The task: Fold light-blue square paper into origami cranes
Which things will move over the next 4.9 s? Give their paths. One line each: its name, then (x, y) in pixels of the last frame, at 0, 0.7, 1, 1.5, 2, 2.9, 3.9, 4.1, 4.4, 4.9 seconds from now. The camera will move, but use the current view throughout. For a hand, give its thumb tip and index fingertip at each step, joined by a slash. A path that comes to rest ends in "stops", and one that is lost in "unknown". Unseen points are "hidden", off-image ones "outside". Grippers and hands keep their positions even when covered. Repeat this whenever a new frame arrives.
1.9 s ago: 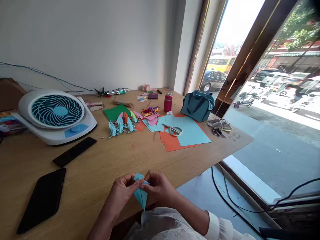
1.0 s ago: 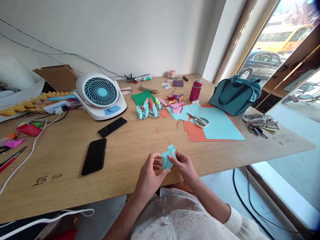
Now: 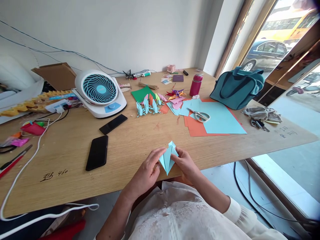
light-blue partly folded origami paper: (169, 159) (162, 157) (164, 151) (164, 154) (166, 153) (169, 155) (169, 156) (168, 157) (165, 161) (156, 168)
left hand: (158, 165)/(168, 151) (161, 149)/(161, 153) (163, 146)/(158, 137) (163, 152)/(163, 139) (163, 160)/(166, 162) (164, 154)/(166, 152) (164, 152)/(166, 153) (162, 153)/(164, 155) (159, 157)/(160, 158) (155, 152)/(159, 148)
right hand: (168, 154)/(168, 155) (164, 156)/(166, 159) (169, 154)/(168, 153) (167, 148)/(172, 151) (169, 148)/(174, 148) (176, 147)/(174, 146) (173, 146)/(175, 146) (171, 147)/(172, 147) (167, 150)/(168, 151) (163, 157)/(160, 156)

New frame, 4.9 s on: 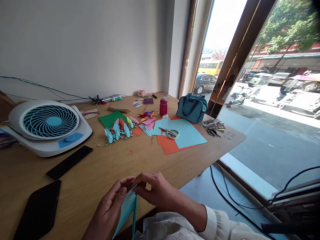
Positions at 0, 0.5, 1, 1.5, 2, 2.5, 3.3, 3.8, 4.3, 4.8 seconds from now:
light-blue partly folded origami paper: (129, 207) (128, 215) (129, 218) (132, 209) (134, 202) (136, 199) (138, 194) (138, 193) (136, 193) (136, 200)
left hand: (126, 186)/(132, 178) (130, 188)/(137, 187) (130, 187)/(142, 184) (139, 194)/(147, 183) (131, 184)/(145, 192) (139, 186)/(145, 201) (141, 185)/(145, 200) stops
right hand: (135, 190)/(132, 190) (136, 187)/(134, 190) (139, 185)/(138, 188) (139, 185)/(138, 188) (139, 184)/(141, 186) (141, 179)/(143, 183) (142, 177)/(144, 184) (138, 183)/(142, 184) (139, 179)/(139, 185) (140, 178)/(140, 186)

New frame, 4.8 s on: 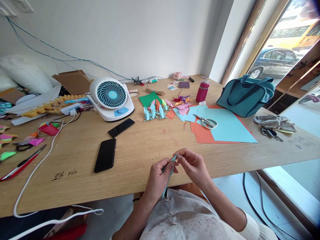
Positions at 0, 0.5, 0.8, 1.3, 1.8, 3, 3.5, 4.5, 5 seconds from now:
left hand: (175, 160)/(177, 172) (174, 158)/(177, 165) (172, 160)/(174, 158) (168, 161)/(168, 158) (164, 164)/(164, 167) (163, 167)/(166, 171) (166, 165)/(165, 166) (170, 164)/(173, 166) (172, 166)/(174, 167)
right hand: (177, 155)/(175, 161) (174, 153)/(174, 159) (170, 148)/(170, 152) (164, 156)/(164, 158) (166, 170)/(165, 171) (170, 176)/(167, 178) (174, 178)/(166, 181) (178, 163)/(177, 163) (177, 165)/(176, 166)

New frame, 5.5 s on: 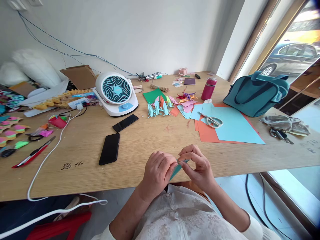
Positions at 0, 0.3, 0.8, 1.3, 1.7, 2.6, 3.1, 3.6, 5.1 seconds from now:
light-blue partly folded origami paper: (177, 169) (177, 170) (176, 170) (177, 168) (177, 166) (172, 167) (177, 164) (177, 165) (175, 157)
left hand: (175, 163)/(176, 164) (173, 162)/(174, 164) (172, 162)/(172, 165) (168, 160)/(170, 164) (166, 157)/(166, 162) (166, 161)/(166, 166) (167, 160)/(166, 162) (170, 160)/(170, 163) (173, 164)/(176, 162)
right hand: (180, 161)/(179, 163) (182, 160)/(182, 162) (181, 162)/(181, 164) (184, 161)/(183, 162) (181, 159)/(181, 161) (178, 159)/(178, 162) (178, 155)/(179, 158) (173, 157)/(174, 159) (181, 161)/(176, 160)

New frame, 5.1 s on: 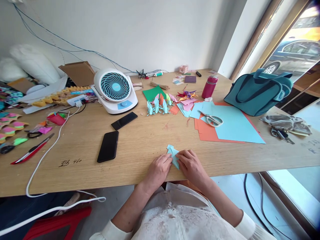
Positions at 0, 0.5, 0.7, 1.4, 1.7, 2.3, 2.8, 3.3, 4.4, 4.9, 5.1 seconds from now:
light-blue partly folded origami paper: (173, 156) (174, 155) (174, 155) (175, 155) (176, 153) (172, 157) (169, 162) (169, 165) (164, 172) (166, 170) (164, 172)
left hand: (171, 163)/(175, 160) (169, 173)/(178, 163) (169, 174)/(176, 164) (175, 171)/(179, 156) (176, 167)/(179, 154) (174, 179)/(178, 159) (170, 157)/(175, 149) (172, 145)/(172, 134) (175, 149)/(178, 138) (177, 151)/(178, 139) (179, 154)/(179, 140)
right hand: (179, 160)/(174, 159) (181, 176)/(174, 165) (182, 177)/(175, 168) (181, 179)/(174, 170) (180, 181)/(175, 170) (176, 189)/(173, 173) (168, 190)/(167, 174) (169, 191)/(168, 175) (164, 189)/(164, 177) (166, 184)/(163, 178) (167, 185)/(163, 179)

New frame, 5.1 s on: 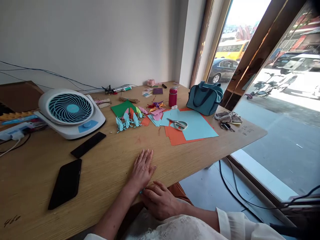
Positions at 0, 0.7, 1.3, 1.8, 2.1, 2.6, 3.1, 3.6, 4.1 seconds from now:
light-blue partly folded origami paper: (141, 192) (141, 187) (141, 182) (145, 183) (146, 182) (140, 175) (140, 176) (140, 177) (144, 173)
left hand: (155, 166)/(152, 152) (155, 167)/(154, 153) (136, 181)/(135, 177) (142, 178)/(138, 182) (146, 179)/(144, 176) (141, 173)/(139, 178) (139, 174)/(137, 176) (138, 176)/(141, 174) (142, 171)/(139, 177)
right hand: (146, 205)/(141, 200) (147, 203)/(141, 199) (149, 202)/(141, 203) (151, 179)/(149, 177) (148, 178)/(153, 180) (142, 188)/(152, 192) (146, 189)/(156, 191) (146, 186)/(147, 192) (146, 178)/(148, 183)

